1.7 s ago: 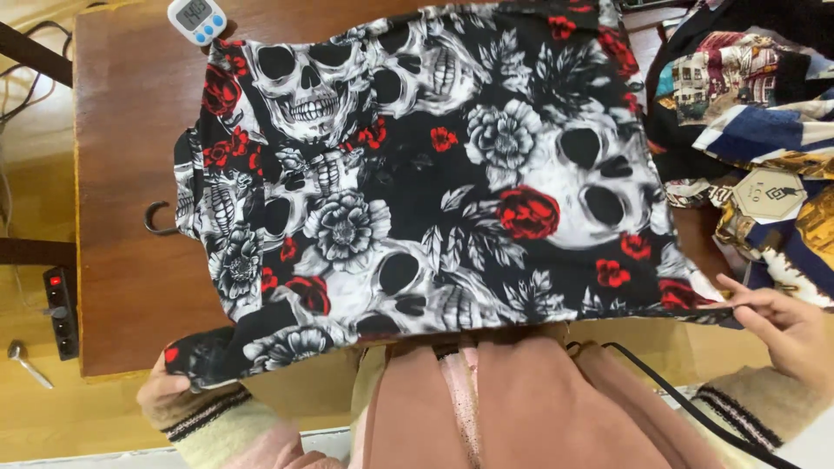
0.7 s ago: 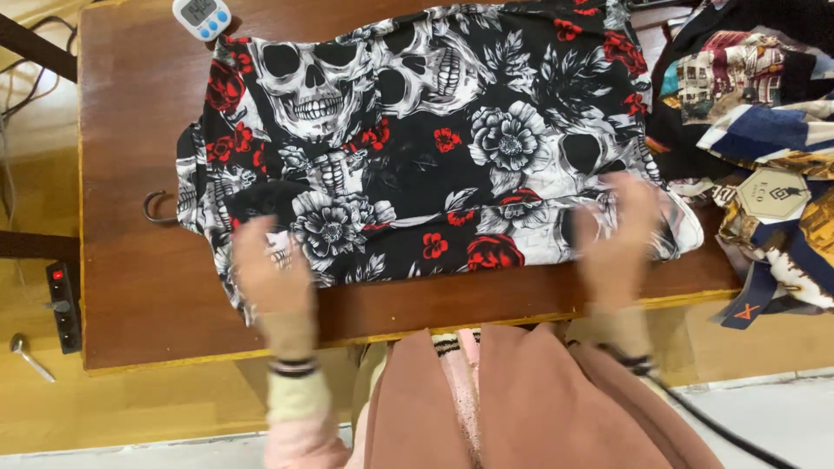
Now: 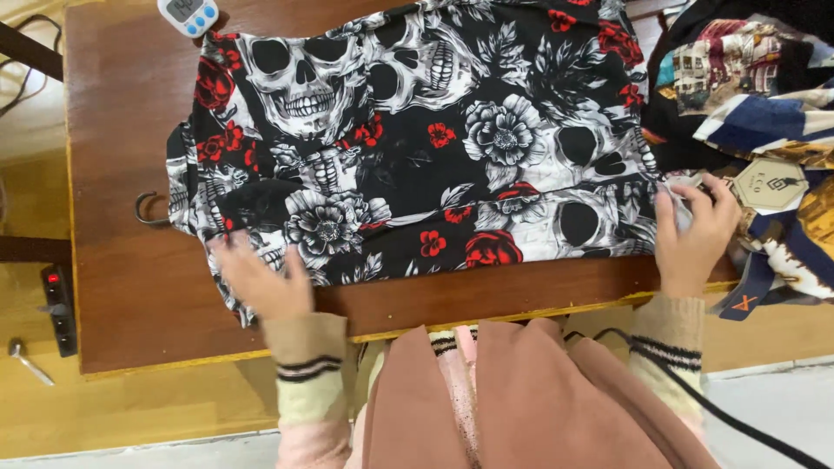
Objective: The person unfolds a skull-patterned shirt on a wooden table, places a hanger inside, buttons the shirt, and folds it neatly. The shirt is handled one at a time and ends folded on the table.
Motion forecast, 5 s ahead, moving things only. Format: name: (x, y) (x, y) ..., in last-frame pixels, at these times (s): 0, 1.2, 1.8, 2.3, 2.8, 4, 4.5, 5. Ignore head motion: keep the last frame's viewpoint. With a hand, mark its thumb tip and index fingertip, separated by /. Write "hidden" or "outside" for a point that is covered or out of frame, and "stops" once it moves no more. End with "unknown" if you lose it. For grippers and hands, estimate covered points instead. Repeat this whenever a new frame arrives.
black skull and rose patterned shirt on a hanger: (417, 159) (419, 178) (418, 168) (420, 164) (416, 163) (427, 156) (420, 154) (417, 158)
left hand: (295, 248)/(238, 236) (175, 331)/(190, 298) (237, 236)/(231, 228) (409, 252)/(389, 216) (330, 234)/(277, 193) (214, 187)/(203, 180) (204, 267)/(193, 282) (209, 255)/(189, 263)
right hand: (659, 196)/(673, 189) (739, 293)/(732, 279) (652, 203)/(664, 176) (479, 251)/(487, 211) (575, 189)/(596, 156) (312, 168)/(298, 142) (356, 279)/(335, 265) (369, 291)/(348, 249)

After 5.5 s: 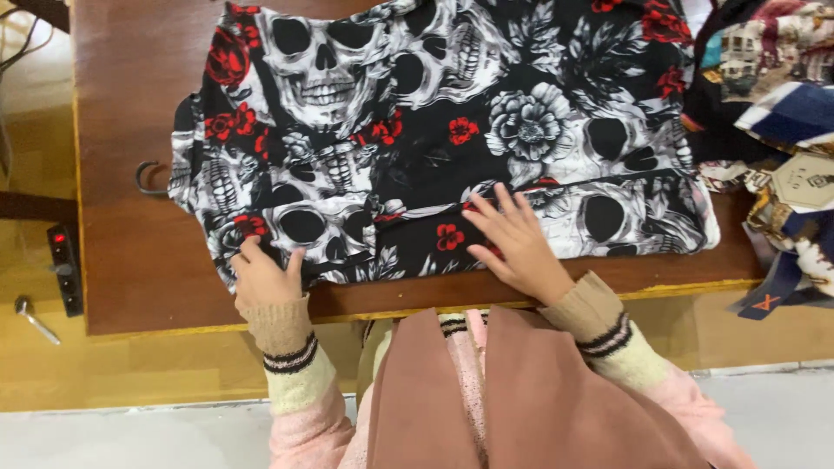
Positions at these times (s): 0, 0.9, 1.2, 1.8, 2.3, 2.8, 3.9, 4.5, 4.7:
black skull and rose patterned shirt on a hanger: (443, 143) (446, 144) (452, 135) (439, 143) (440, 147) (437, 165) (438, 183) (435, 160) (436, 152)
left hand: (302, 253)/(258, 242) (267, 234)/(245, 222) (290, 240)/(244, 222) (351, 234)/(311, 204) (231, 232)/(192, 214) (211, 274)/(189, 257) (248, 79)/(236, 89) (198, 33)/(215, 38) (184, 39)/(198, 48)
right hand: (466, 248)/(461, 212) (374, 268)/(363, 250) (394, 261)/(387, 254) (691, 176)/(717, 150) (666, 215)/(704, 208) (692, 251)/(723, 237) (620, 17)/(634, 32) outside outside

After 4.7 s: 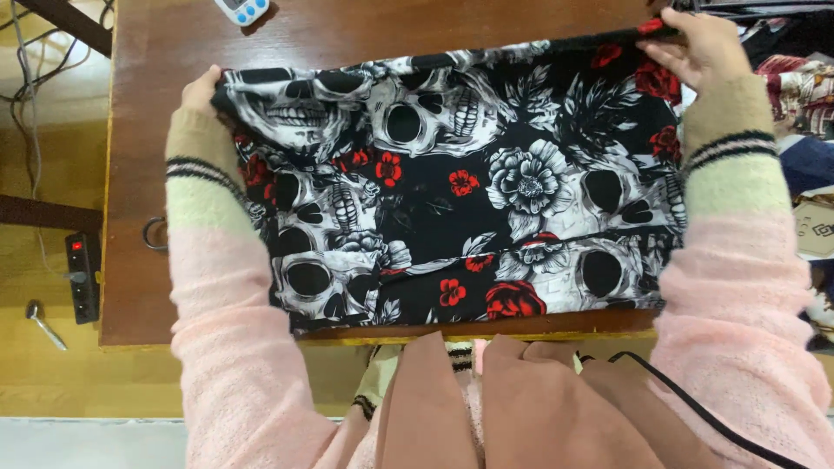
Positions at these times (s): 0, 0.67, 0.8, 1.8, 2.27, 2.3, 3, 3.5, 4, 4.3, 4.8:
black skull and rose patterned shirt on a hanger: (443, 185) (448, 214) (449, 214) (453, 217) (448, 213) (448, 215) (462, 203) (463, 204) (466, 205) (466, 200) (460, 195)
left hand: (213, 69)/(224, 77) (260, 157)/(257, 149) (235, 149)/(235, 141) (256, 214)/(245, 190) (220, 209)/(195, 188) (213, 203)/(201, 181) (257, 222)/(282, 217) (230, 144)/(236, 145) (266, 171)/(253, 146) (248, 152)/(235, 132) (267, 149)/(243, 121)
right hand: (670, 16)/(666, 18) (664, 109)/(680, 81) (671, 105)/(684, 79) (647, 121)/(642, 118) (639, 114)/(623, 101) (616, 115)/(600, 106) (331, 184)/(333, 188) (327, 131)/(336, 125) (339, 135)/(342, 129) (345, 135)/(359, 92) (355, 144)/(359, 97)

